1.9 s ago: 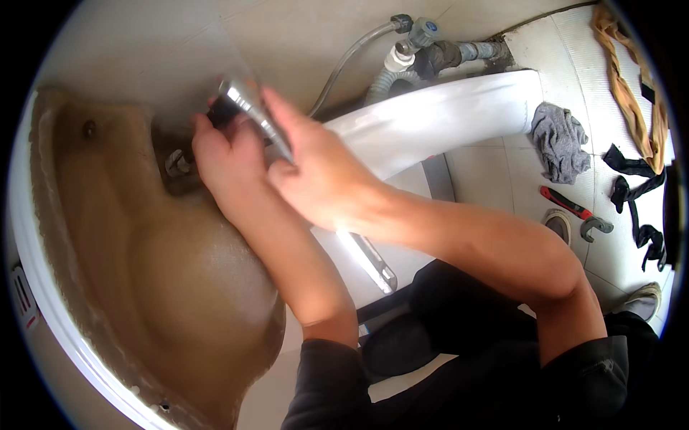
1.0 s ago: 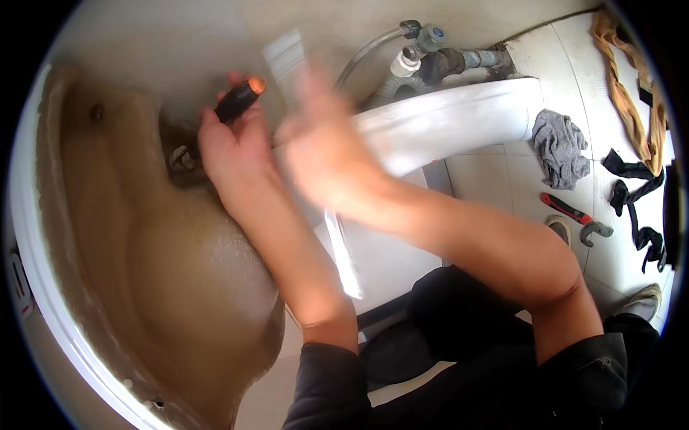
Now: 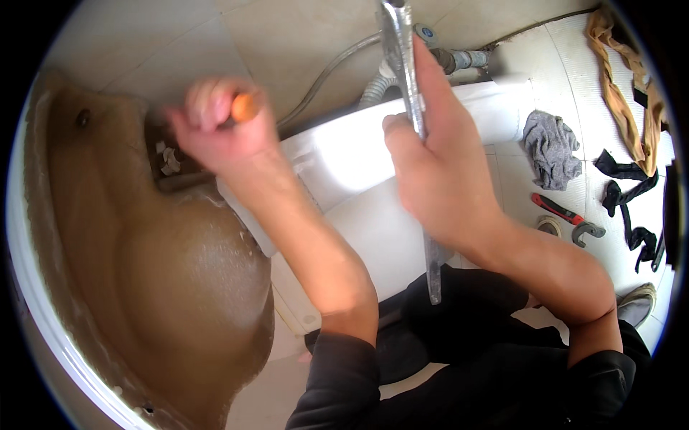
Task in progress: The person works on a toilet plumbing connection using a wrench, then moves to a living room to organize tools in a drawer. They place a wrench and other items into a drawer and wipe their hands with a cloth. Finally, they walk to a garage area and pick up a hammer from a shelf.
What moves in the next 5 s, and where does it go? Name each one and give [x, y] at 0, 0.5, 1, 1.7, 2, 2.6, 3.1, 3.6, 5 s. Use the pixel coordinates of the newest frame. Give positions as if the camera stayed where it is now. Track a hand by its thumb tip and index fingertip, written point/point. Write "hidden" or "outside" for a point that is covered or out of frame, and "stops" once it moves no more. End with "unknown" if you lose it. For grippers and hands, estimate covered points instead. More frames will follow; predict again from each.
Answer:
large silver adjustable wrench: [420, 140] [520, 124] [637, 213] [658, 261] [658, 261] [658, 261] [658, 261] [658, 261] hidden
black and orange screwdriver: [224, 113] [405, 109] [566, 205] [612, 215] stops
left hand: [170, 108]/[193, 115] [361, 103]/[392, 135] [566, 211]/[562, 204] [481, 228]/[492, 199] [497, 254]/[511, 223] [504, 273]/[521, 244] [502, 279]/[520, 248] [483, 223]/[495, 202] unknown
right hand: [398, 122]/[409, 43] [508, 121]/[522, 54] [641, 214]/[641, 164] unknown

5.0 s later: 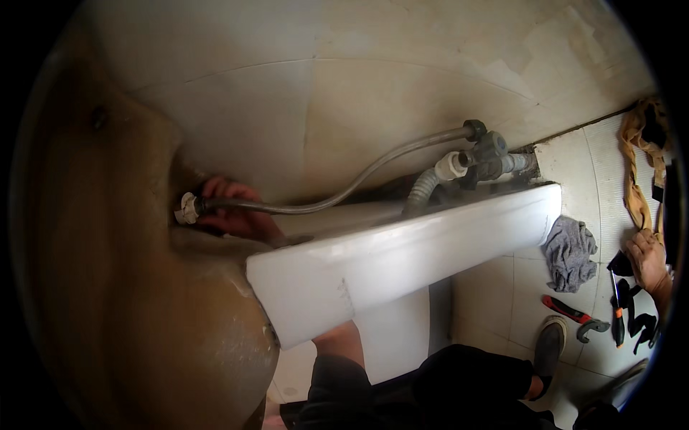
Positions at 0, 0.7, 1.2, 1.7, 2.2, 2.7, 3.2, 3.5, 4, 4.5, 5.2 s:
braided metal supply hose: hidden hidden hidden [354, 208] [354, 208] [354, 208] [349, 205] [349, 200] [347, 200] [346, 199] [348, 194]

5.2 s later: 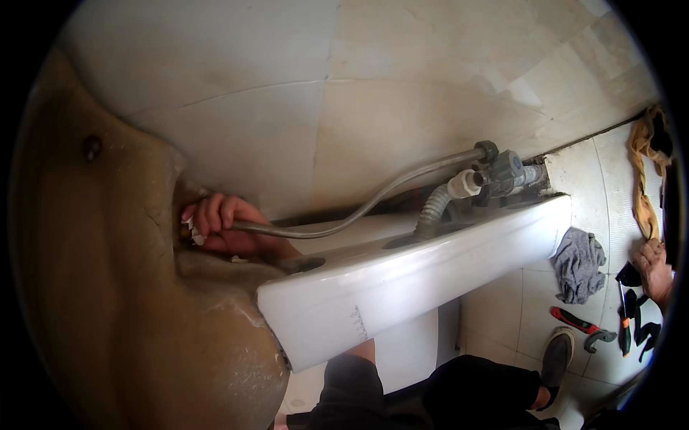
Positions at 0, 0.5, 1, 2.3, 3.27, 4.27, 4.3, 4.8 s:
black and orange screwdriver: [625, 320] [625, 320] [625, 320] [628, 335] [622, 369] [639, 327] [640, 324] hidden
braided metal supply hose: [358, 213] [405, 181] stops
white plastic faucet nut: [195, 230] [200, 228] [193, 208] hidden hidden hidden hidden hidden
left hand: [192, 240]/[176, 214] [203, 236]/[191, 208] [434, 277]/[433, 263] [624, 349]/[637, 334] unknown

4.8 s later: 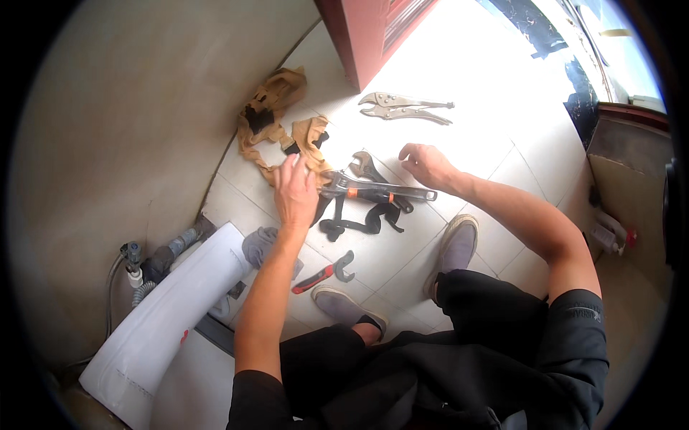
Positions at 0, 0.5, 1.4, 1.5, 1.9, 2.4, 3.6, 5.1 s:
grey cloth: [262, 248] [272, 258] [358, 229] [343, 235] [427, 237] [360, 317] hidden hidden
left hand: [313, 176]/[307, 158] [280, 252]/[277, 234] [338, 219]/[341, 210] [326, 223]/[331, 212] [403, 276]/[389, 261] [268, 327]/[272, 317] unknown
right hand: [406, 163]/[404, 159] [379, 207]/[379, 203] [387, 216]/[364, 209] [433, 206]/[384, 209] [433, 256]/[411, 248] [443, 353]/[436, 332] unknown

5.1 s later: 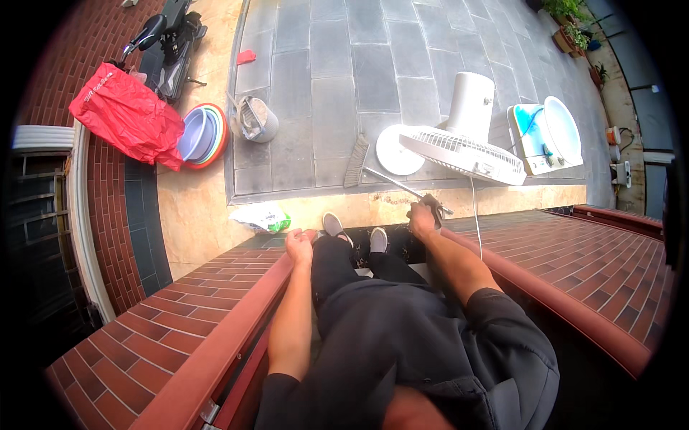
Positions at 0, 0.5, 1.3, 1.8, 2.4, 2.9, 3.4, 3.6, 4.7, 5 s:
grey cloth: [433, 207] [285, 63] [407, 5] [391, 1] outside outside outside outside outside outside
left hand: [297, 238]/[294, 234] [225, 195]/[223, 194] [237, 44]/[237, 46] outside outside outside outside outside outside outside
right hand: [403, 214]/[406, 211] [314, 51]/[317, 52] [428, 2]/[427, 2] outside/[403, 3] outside outside outside outside outside outside

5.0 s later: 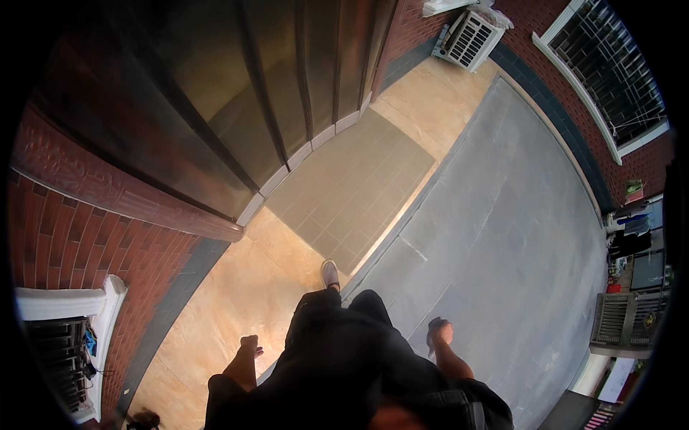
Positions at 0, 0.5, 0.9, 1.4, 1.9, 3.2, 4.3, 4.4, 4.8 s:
grey cloth: [435, 331] [394, 145] [278, 81] [327, 33] [338, 65] hidden outside outside outside
translucent plastic door curtain panel: [215, 97] [245, 59] [191, 71] [168, 135] [185, 94] hidden hidden hidden hidden
translucent plastic door curtain panel: [325, 64] [325, 64] [325, 64] [372, 31] hidden hidden hidden hidden hidden
left hand: [254, 334]/[252, 333] [304, 52]/[304, 37] [252, 28]/[255, 21] [182, 33]/[182, 28] [168, 50]/[161, 43] outside outside outside outside
right hand: [434, 320]/[437, 321] [383, 148]/[389, 139] [285, 70]/[282, 63] [326, 25]/[332, 25] [343, 55]/[346, 55] [299, 30]/[302, 32] outside outside outside

